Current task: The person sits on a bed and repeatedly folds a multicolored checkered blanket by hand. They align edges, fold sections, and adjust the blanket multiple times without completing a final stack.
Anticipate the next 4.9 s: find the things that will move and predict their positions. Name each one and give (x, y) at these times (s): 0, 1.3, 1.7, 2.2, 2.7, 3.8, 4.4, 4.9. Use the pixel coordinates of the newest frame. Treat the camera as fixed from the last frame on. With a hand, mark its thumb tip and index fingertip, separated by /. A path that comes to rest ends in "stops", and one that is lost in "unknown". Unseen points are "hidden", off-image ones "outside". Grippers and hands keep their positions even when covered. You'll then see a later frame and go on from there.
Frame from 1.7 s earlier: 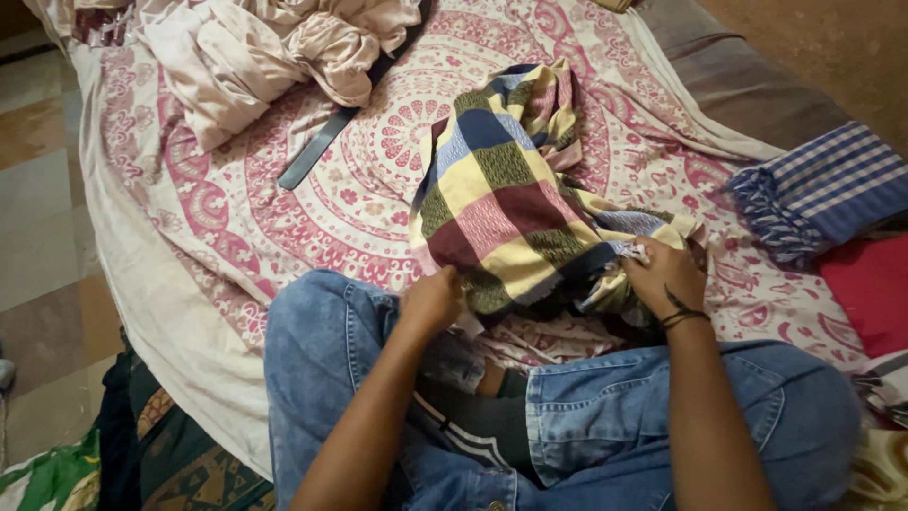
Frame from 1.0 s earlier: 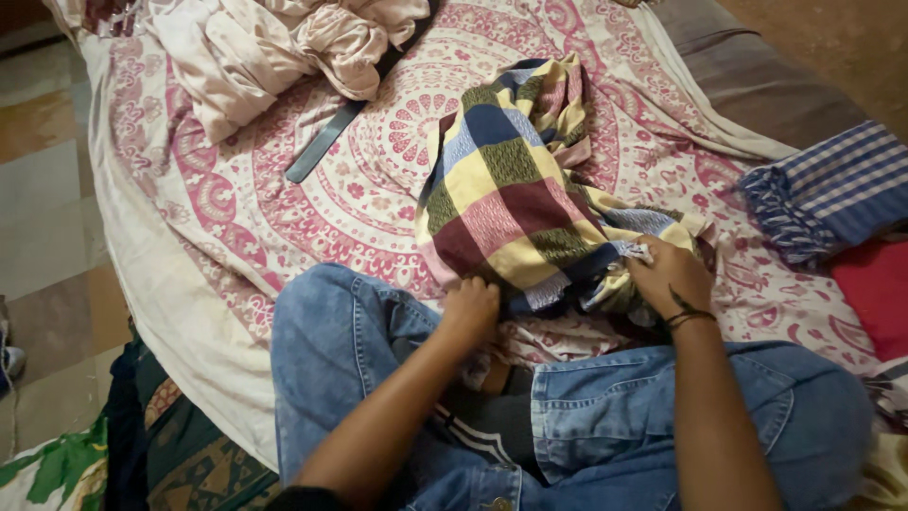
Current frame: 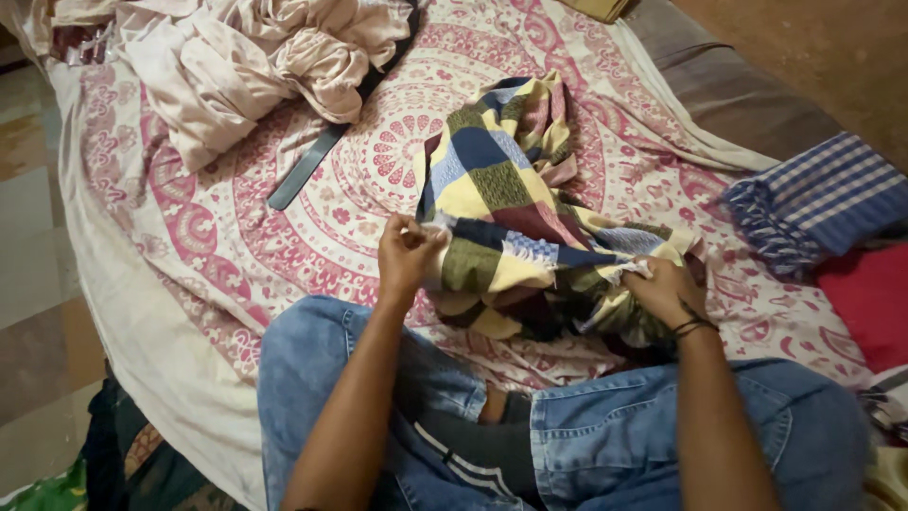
left hand: (442, 233)/(422, 234) (447, 226)/(433, 217) (427, 211)/(421, 216) (436, 235)/(427, 214) (445, 224)/(442, 199) (450, 230)/(430, 223) (435, 217)/(420, 210) (476, 228)/(466, 200)
right hand: (623, 275)/(628, 269) (616, 286)/(620, 282) (616, 285)/(620, 282) (606, 284)/(612, 280) (607, 284)/(617, 282) stops

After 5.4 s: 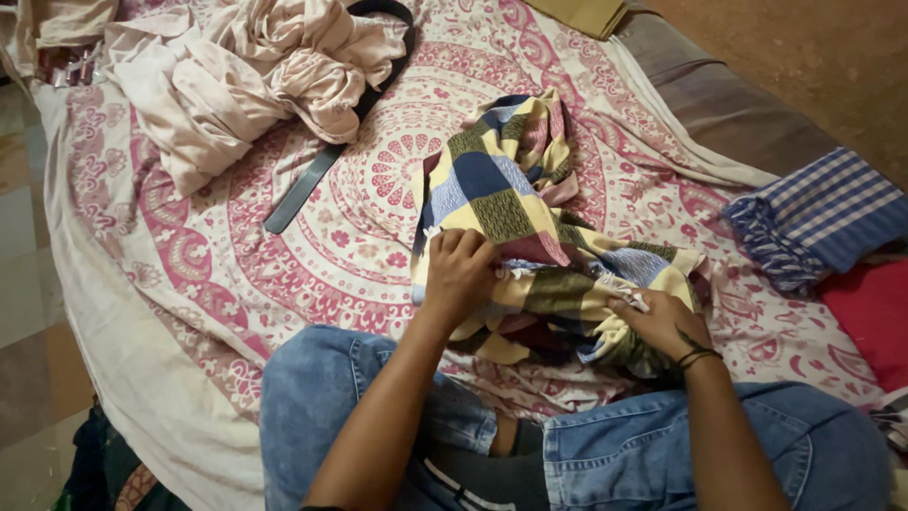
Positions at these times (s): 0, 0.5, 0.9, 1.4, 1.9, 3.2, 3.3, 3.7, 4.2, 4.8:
left hand: (492, 267)/(493, 252) (501, 256)/(499, 244) (510, 260)/(512, 249) (512, 250)/(517, 245) (447, 243)/(435, 238) (427, 246)/(416, 240) (423, 243)/(415, 242) (424, 226)/(425, 229) (421, 260)/(419, 256) (433, 234)/(434, 231)

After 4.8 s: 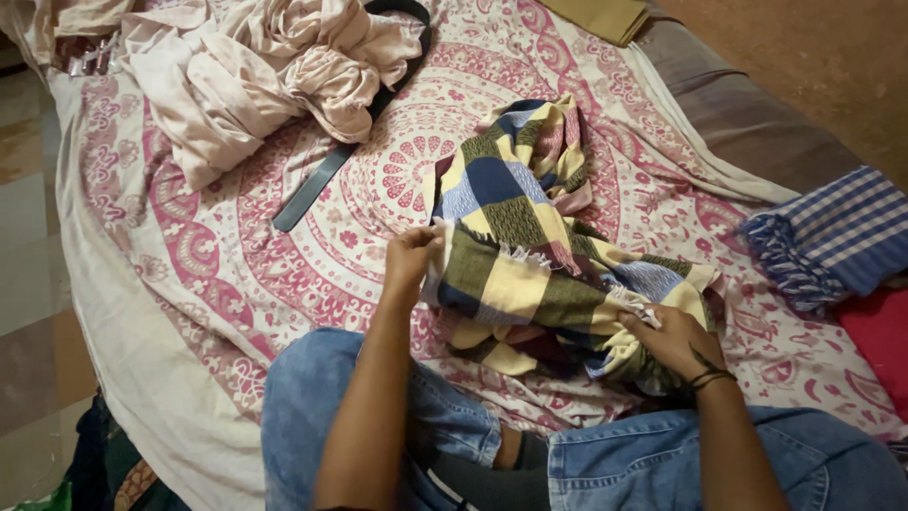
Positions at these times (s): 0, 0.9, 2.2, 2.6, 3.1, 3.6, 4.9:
left hand: (441, 240)/(443, 236) (463, 250)/(461, 244) (420, 227)/(417, 234) (416, 227)/(410, 229) (495, 294)/(475, 265) (487, 275)/(476, 274) (468, 242)/(448, 253)
right hand: (622, 320)/(631, 319) (621, 320)/(632, 320) (624, 317)/(632, 331) (618, 323)/(628, 317) (621, 316)/(633, 309) (616, 322)/(624, 315) (644, 307)/(639, 280)

